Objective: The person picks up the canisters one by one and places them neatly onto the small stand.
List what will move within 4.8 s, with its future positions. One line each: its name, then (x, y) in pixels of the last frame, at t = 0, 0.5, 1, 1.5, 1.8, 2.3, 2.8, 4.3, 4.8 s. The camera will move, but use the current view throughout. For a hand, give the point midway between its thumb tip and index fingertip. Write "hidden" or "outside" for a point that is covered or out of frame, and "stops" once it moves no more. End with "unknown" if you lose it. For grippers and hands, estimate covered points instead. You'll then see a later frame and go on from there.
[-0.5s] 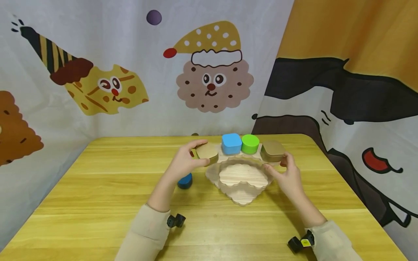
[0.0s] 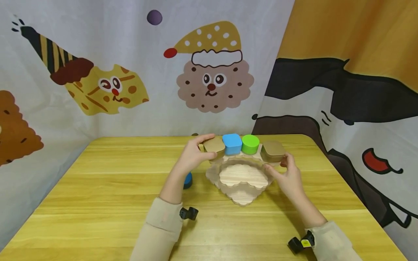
green round canister: hidden hidden (186, 165) (186, 165) (186, 165) (186, 165) (185, 164) (182, 156) (181, 151)
left hand: (217, 145) (218, 146) (209, 142) (190, 140) (187, 146) (187, 154) (188, 159) (186, 152) (186, 147)

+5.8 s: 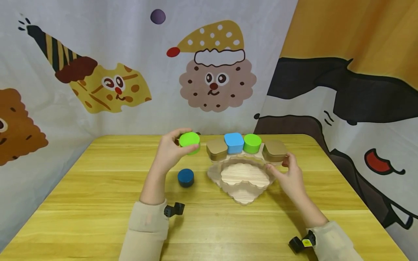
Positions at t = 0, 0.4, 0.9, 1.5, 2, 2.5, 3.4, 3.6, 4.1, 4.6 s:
green round canister: (189, 142) (201, 145) (219, 154) (237, 165) (246, 172) (250, 173) (256, 172) stops
left hand: (196, 138) (209, 142) (227, 152) (246, 164) (256, 171) (259, 172) (265, 170) stops

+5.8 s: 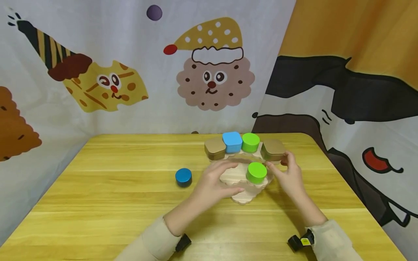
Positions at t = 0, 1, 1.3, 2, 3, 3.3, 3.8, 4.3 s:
dark blue round canister: (184, 178) (184, 178) (184, 178) (184, 177) (185, 176) (188, 176) (196, 178) (207, 180)
left hand: (242, 178) (189, 171) (186, 172) (185, 176) (187, 174) (191, 174) (199, 177) (209, 179)

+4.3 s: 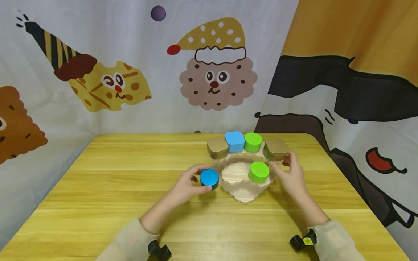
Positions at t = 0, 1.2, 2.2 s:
dark blue round canister: (209, 179) (230, 177) (236, 172)
left hand: (212, 178) (233, 175) (239, 170)

